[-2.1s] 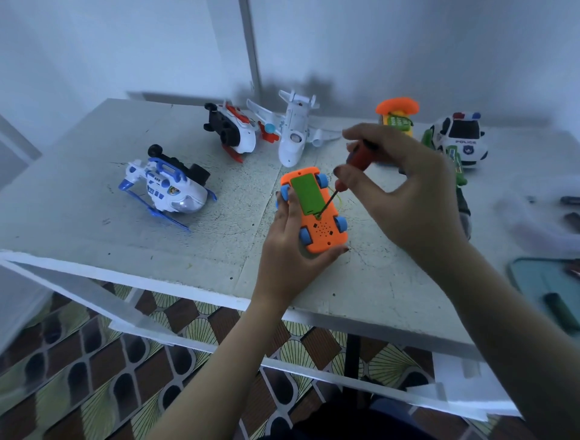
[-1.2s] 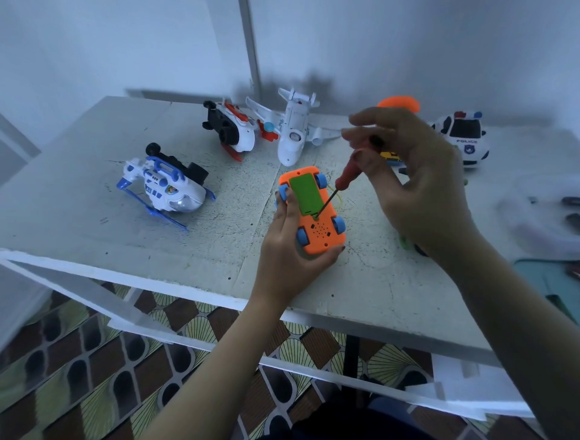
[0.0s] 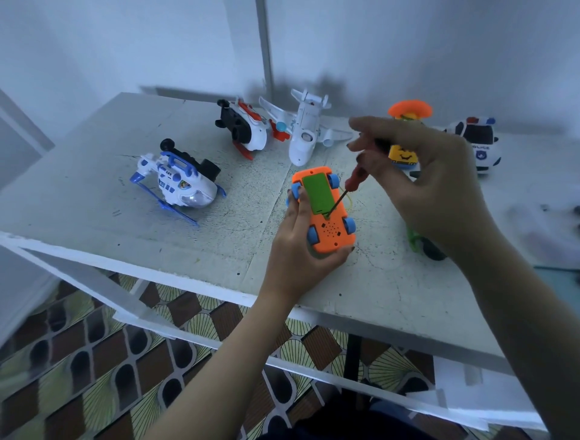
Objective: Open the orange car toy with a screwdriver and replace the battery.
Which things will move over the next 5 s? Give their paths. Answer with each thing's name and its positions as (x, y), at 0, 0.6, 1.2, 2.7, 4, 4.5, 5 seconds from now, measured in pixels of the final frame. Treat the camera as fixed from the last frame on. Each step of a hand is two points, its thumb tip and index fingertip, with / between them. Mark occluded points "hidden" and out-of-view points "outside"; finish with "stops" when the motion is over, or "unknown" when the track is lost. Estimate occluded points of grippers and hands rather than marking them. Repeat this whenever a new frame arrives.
orange toy car with blue wheels: (324, 210) (324, 211) (323, 210) (324, 210) (322, 208) (303, 202) (307, 204)
red-handled screwdriver: (356, 178) (363, 178) (362, 177) (369, 177) (368, 168) (344, 180) (371, 174)
green battery cover: (318, 193) (319, 193) (319, 193) (320, 193) (321, 190) (294, 187) (318, 191)
left hand: (349, 242)/(296, 183) (349, 240)/(297, 181) (348, 242)/(297, 185) (350, 242)/(300, 184) (334, 246)/(303, 189) (339, 230)/(283, 202) (312, 231)/(276, 197)
right hand: (363, 149)/(352, 119) (377, 152)/(372, 120) (365, 158)/(357, 128) (374, 142)/(367, 118) (366, 154)/(369, 121) (351, 177)/(357, 160) (397, 163)/(380, 166)

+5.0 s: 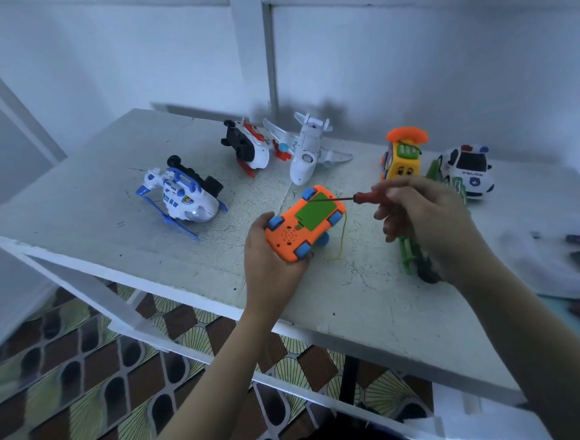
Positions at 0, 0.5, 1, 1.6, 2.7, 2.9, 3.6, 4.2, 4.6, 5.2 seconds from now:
orange toy car with blue wheels: (304, 223) (301, 231) (300, 229) (300, 228) (302, 229) (304, 231) (312, 238) (314, 244) (309, 255) (315, 249)
red-handled screwdriver: (364, 198) (370, 235) (364, 244) (361, 242) (363, 244) (365, 254) (368, 262) (375, 251) (375, 279) (373, 266)
green battery cover: (315, 211) (314, 222) (313, 218) (313, 218) (316, 219) (318, 222) (326, 230) (329, 236) (326, 249) (332, 246)
left hand: (308, 250)/(275, 216) (291, 256)/(283, 219) (290, 255)/(278, 215) (292, 255)/(275, 215) (298, 254)/(278, 216) (296, 257)/(280, 218) (309, 256)/(290, 220) (312, 264)/(295, 222) (308, 279)/(289, 230) (312, 273)/(295, 228)
right hand: (389, 189)/(373, 191) (380, 237)/(370, 236) (373, 243)/(364, 242) (368, 242)/(362, 239) (367, 248)/(364, 241) (365, 259)/(363, 264) (361, 256)/(370, 281) (372, 263)/(385, 264) (368, 261)/(359, 306) (360, 263)/(394, 288)

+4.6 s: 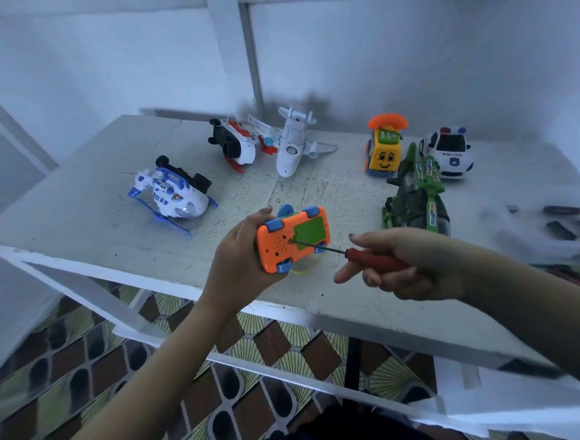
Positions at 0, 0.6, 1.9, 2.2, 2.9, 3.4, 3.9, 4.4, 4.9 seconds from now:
orange toy car with blue wheels: (293, 239) (299, 233) (306, 239) (305, 236) (305, 240) (303, 242) (306, 240) (306, 241) (310, 234)
red-handled screwdriver: (353, 255) (351, 243) (358, 248) (358, 246) (352, 254) (361, 260) (364, 241) (368, 264) (369, 248)
green battery cover: (309, 232) (316, 229) (321, 234) (322, 232) (322, 236) (321, 239) (323, 237) (323, 236) (327, 231)
left hand: (293, 261)/(272, 217) (297, 256)/(280, 215) (308, 258)/(291, 218) (300, 259)/(288, 216) (299, 265)/(291, 217) (301, 263)/(289, 217) (302, 265)/(293, 218) (302, 260)/(291, 218) (307, 254)/(297, 210)
right hand: (346, 238)/(340, 281) (339, 241)/(372, 262) (345, 246)/(356, 271) (346, 250)/(371, 258) (340, 247)/(366, 296) (348, 261)/(372, 273) (372, 254)/(385, 251) (352, 255)/(364, 290) (351, 250)/(383, 271)

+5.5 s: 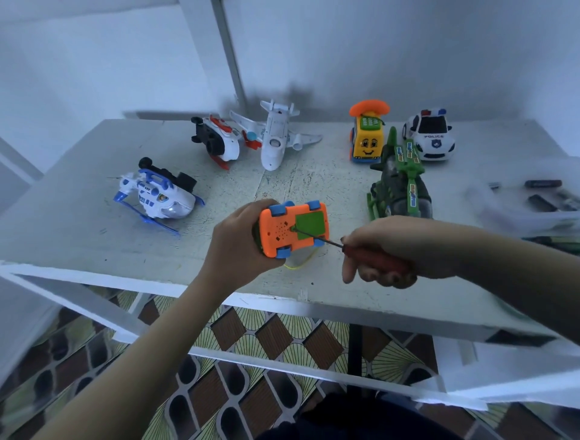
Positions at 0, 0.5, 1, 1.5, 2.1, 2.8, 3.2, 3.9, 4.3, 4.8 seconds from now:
orange toy car with blue wheels: (293, 230) (294, 234) (292, 232) (290, 238) (297, 233) (289, 225) (286, 224) (280, 221) stops
red-handled screwdriver: (352, 249) (350, 243) (351, 243) (349, 250) (349, 240) (324, 176) (307, 165) (304, 165) (300, 164) (308, 162)
green battery cover: (310, 225) (311, 230) (310, 228) (308, 233) (314, 232) (305, 217) (302, 215) (295, 211) stops
left hand: (290, 249)/(279, 206) (293, 252)/(281, 212) (287, 253)/(278, 209) (288, 258)/(277, 211) (292, 255)/(287, 206) (293, 249)/(271, 207) (291, 245)/(271, 208) stops
right hand: (340, 240)/(347, 278) (334, 244)/(370, 257) (324, 245)/(354, 264) (338, 241)/(359, 254) (355, 254)/(383, 255) (316, 168)/(332, 149) (302, 123)/(301, 113) (304, 122)/(302, 106) (315, 118)/(292, 117) (323, 127)/(305, 111)

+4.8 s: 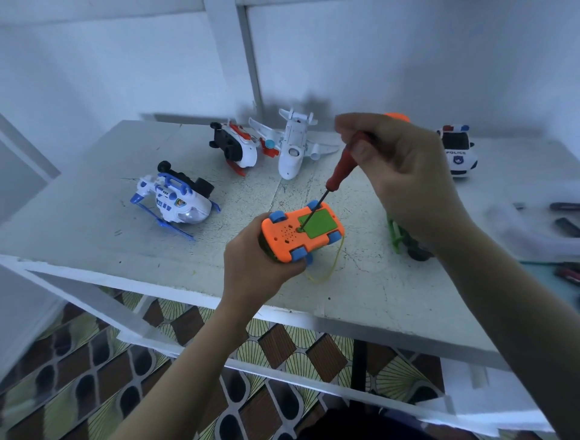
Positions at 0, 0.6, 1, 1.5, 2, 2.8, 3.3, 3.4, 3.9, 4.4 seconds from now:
orange toy car with blue wheels: (302, 231) (304, 228) (308, 227) (310, 226) (305, 222) (312, 212) (306, 211) (305, 211) (305, 212) (312, 209)
red-handled screwdriver: (337, 178) (340, 171) (346, 171) (357, 174) (368, 192) (354, 249) (328, 254) stops
green battery cover: (317, 223) (320, 221) (323, 220) (325, 221) (320, 216) (324, 209) hidden hidden hidden hidden
left hand: (309, 256)/(288, 219) (312, 254)/(292, 216) (315, 254)/(297, 217) (317, 254)/(297, 212) (309, 245)/(291, 208) (313, 228)/(305, 197) (309, 216)/(303, 195) (310, 217)/(303, 195) (306, 224)/(301, 195) (312, 214)/(314, 194)
right hand: (356, 143)/(339, 126) (360, 133)/(349, 120) (358, 126)/(357, 115) (369, 132)/(365, 118) (375, 189)/(375, 168) (358, 250)/(347, 260) (319, 257)/(316, 261) (317, 255)/(314, 261) (327, 258)/(325, 262) (323, 257)/(322, 262)

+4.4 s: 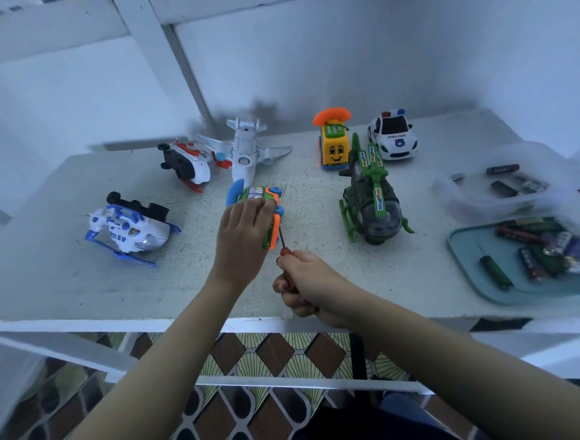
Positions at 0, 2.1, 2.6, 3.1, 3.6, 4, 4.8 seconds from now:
orange toy car with blue wheels: (266, 214) hidden (455, 97) (482, 111) (490, 105) (487, 106) (503, 105)
red-handled screwdriver: (286, 255) (418, 115) (546, 91) (561, 135) (575, 140) (567, 140) (542, 139)
right hand: (279, 260)/(277, 266) (412, 123)/(391, 132) (528, 102)/(523, 105) (558, 145)/(544, 132) (572, 147)/(568, 129) (566, 145)/(559, 130) (526, 141)/(538, 129)

